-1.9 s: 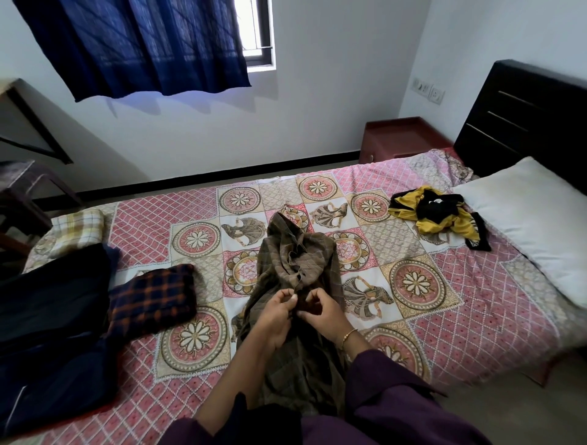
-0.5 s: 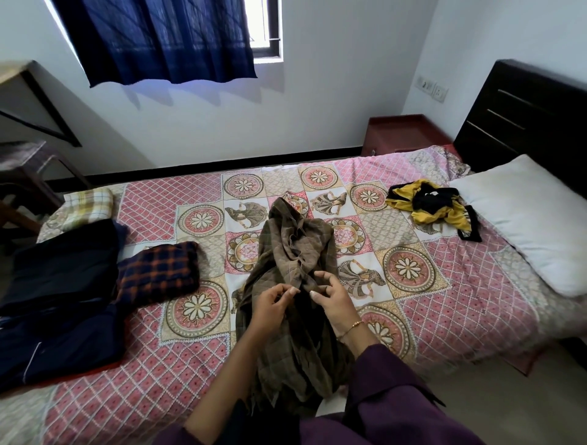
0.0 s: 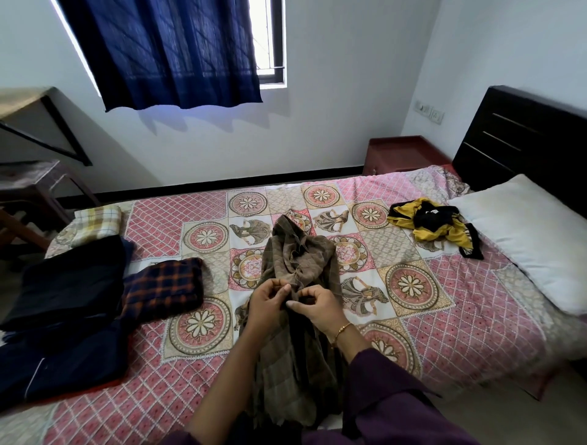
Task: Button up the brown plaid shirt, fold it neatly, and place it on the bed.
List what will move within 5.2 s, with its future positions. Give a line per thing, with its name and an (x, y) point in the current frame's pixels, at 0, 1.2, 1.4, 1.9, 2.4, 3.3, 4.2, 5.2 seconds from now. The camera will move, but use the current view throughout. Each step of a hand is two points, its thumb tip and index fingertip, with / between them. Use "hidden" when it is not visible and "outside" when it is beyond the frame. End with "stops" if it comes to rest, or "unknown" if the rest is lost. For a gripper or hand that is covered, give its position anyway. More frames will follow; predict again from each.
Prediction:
left hand: (286, 288)/(289, 290) (306, 301)/(305, 295) (308, 297)/(305, 294) (303, 294)/(301, 292) (298, 297)/(301, 292) (293, 294)/(296, 295) (293, 327)/(288, 341) (309, 339)/(309, 349)
right hand: (287, 301)/(294, 299) (306, 299)/(313, 277) (308, 296)/(313, 282) (308, 292)/(311, 281) (304, 296)/(307, 286) (297, 293)/(302, 287) (305, 329)/(293, 322) (305, 351)/(309, 354)

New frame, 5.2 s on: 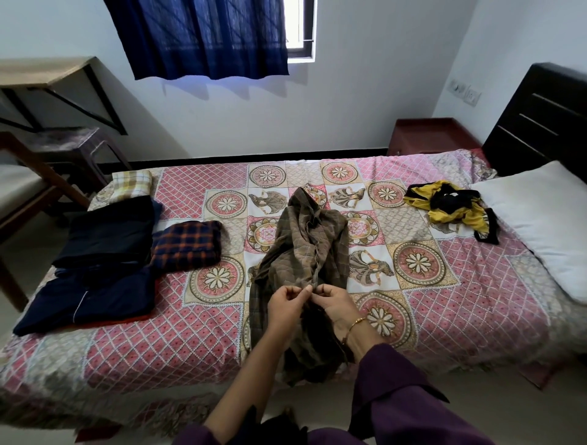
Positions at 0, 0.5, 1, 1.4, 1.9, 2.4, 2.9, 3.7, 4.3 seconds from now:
brown plaid shirt: (305, 280) (304, 284) (304, 288) (296, 286) (297, 286) (290, 286) (291, 286) (300, 289) (300, 287)
left hand: (309, 289)/(308, 297) (291, 285)/(294, 293) (293, 285)/(289, 290) (275, 280)/(282, 281) (282, 267)/(275, 269) (281, 267)/(281, 273) (287, 265)/(288, 272) (285, 266)/(288, 251) (294, 264)/(291, 260)
right hand: (305, 298)/(307, 300) (312, 288)/(304, 292) (317, 297)/(305, 284) (302, 279)/(304, 270) (296, 264)/(301, 255) (282, 267)/(286, 260) (289, 265)/(294, 259) (297, 262)/(292, 260) (301, 257)/(295, 256)

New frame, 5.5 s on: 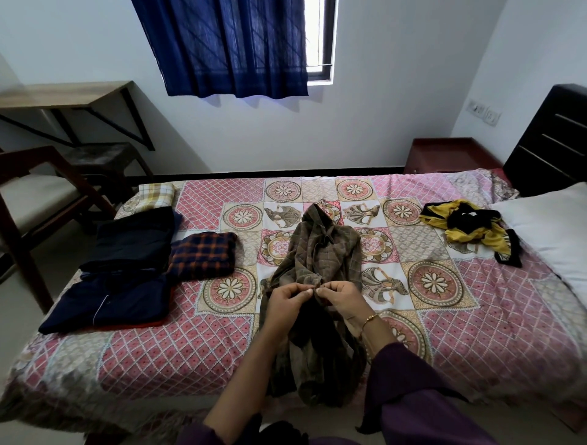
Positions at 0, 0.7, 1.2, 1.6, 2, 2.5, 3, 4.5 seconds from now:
brown plaid shirt: (316, 301) (317, 295) (316, 275) (316, 249) (315, 259) (326, 203) (349, 77) (335, 89)
left hand: (314, 291)/(318, 292) (311, 267)/(314, 272) (306, 258)/(303, 253) (304, 217)/(304, 220) (304, 223)/(305, 222) (314, 153)/(310, 154) outside outside
right hand: (316, 289)/(315, 295) (319, 272)/(319, 277) (325, 238)/(323, 241) (333, 223)/(326, 222) (340, 229)/(339, 228) (363, 161)/(360, 164) outside outside

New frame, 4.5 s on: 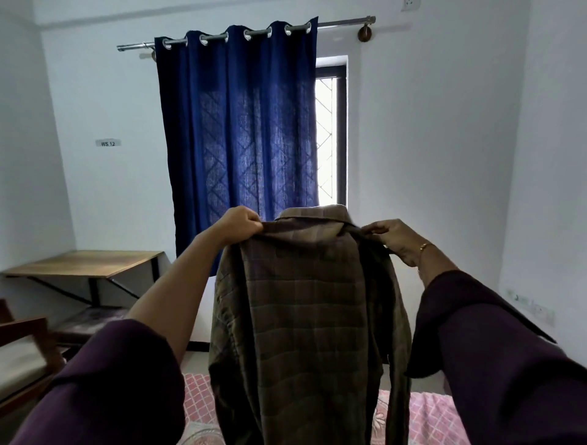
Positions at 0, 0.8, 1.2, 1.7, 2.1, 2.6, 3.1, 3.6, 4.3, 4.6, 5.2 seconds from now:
brown plaid shirt: (307, 335) (293, 332) (240, 353) (271, 324) (316, 331) (328, 361) (303, 427) outside outside outside outside
left hand: (255, 226)/(256, 234) (225, 189)/(228, 210) (292, 216)/(265, 222) (280, 175)/(268, 180) (249, 243)/(241, 243) (232, 221)/(234, 233) (162, 160)/(173, 179) (246, 300)/(244, 306) (294, 385)/(293, 388) (293, 412)/(290, 413) outside
right hand: (368, 236)/(363, 230) (405, 209)/(403, 211) (308, 286)/(307, 290) (316, 277)/(312, 280) (383, 215)/(378, 217) (419, 221)/(409, 227) (520, 169)/(509, 153) (421, 318)/(426, 326) (387, 402)/(390, 408) (381, 435)/(382, 436) outside

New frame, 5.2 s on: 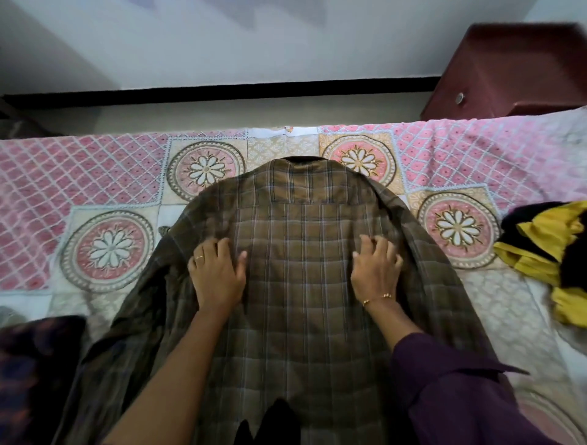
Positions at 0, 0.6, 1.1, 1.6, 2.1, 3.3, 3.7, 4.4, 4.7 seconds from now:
brown plaid shirt: (293, 317) (293, 440) outside outside outside (299, 381) (289, 334) (275, 356) (259, 369)
left hand: (240, 262)/(223, 253) outside outside outside outside (114, 393)/(144, 399) (91, 348)/(82, 346) (103, 322)/(113, 325) (66, 306)/(112, 317)
right hand: (357, 264)/(364, 248) outside outside outside outside (177, 364)/(181, 352) (167, 320)/(173, 305) (156, 294)/(113, 314) (150, 319)/(138, 318)

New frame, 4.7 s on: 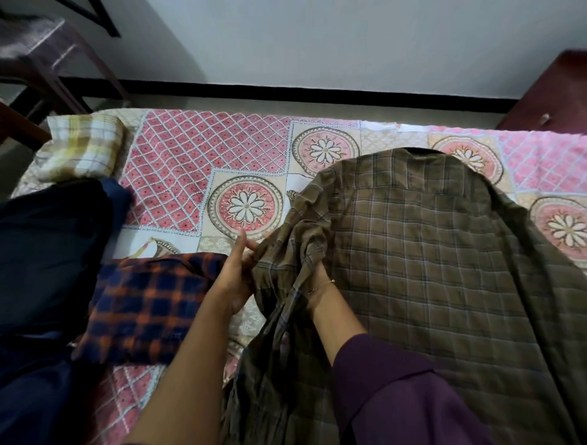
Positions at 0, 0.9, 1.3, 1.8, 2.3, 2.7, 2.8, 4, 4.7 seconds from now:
brown plaid shirt: (408, 307) (395, 269) (419, 282) (427, 297) (427, 295) (430, 310) (426, 319) (465, 410) (450, 387)
left hand: (251, 231)/(276, 249) (264, 201)/(263, 179) (363, 297)/(369, 265) (330, 264)/(326, 222) (329, 270)/(334, 227) (325, 265)/(322, 235) (316, 265)/(311, 256) outside (376, 383)/(371, 370)
right hand: (303, 257)/(284, 258) (296, 246)/(293, 226) (364, 227)/(356, 233) (379, 250)/(372, 246) (374, 252)/(378, 254) (372, 279)/(362, 260) (344, 299)/(328, 279) (391, 437)/(387, 437) outside

